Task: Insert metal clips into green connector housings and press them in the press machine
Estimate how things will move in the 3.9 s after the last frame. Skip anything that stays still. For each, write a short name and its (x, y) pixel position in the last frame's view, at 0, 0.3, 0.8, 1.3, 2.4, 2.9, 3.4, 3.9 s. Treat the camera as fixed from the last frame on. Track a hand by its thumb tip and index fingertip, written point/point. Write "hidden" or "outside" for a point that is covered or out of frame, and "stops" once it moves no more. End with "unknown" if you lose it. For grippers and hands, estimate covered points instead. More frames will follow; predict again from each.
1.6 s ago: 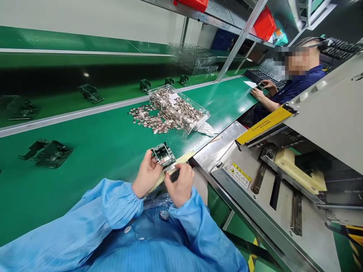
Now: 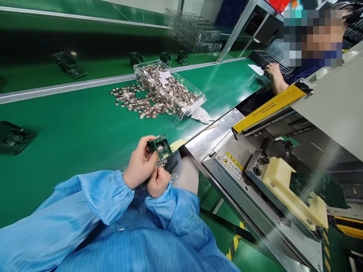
green connector housing: (160, 147) (159, 147) (155, 146) (157, 144) (146, 161) (153, 173) outside (333, 197)
metal clip strip: (162, 162) (161, 163) (161, 163) (159, 162) (123, 150) (123, 150) hidden hidden
green connector housing: (303, 186) (303, 186) (303, 186) (303, 186) (303, 186) (303, 186) (303, 186) (248, 176)
left hand: (159, 152)/(156, 139) (159, 151)/(155, 139) (158, 151)/(153, 142) (161, 151)/(154, 141) (147, 167)/(144, 153) (151, 178)/(152, 162) (326, 220)/(334, 178) (275, 192)/(272, 166)
right hand: (154, 167)/(151, 177) (154, 168)/(152, 178) (155, 166)/(150, 171) (154, 168)/(151, 175) (157, 166)/(154, 165) (156, 175)/(165, 176) outside (325, 203)/(350, 189)

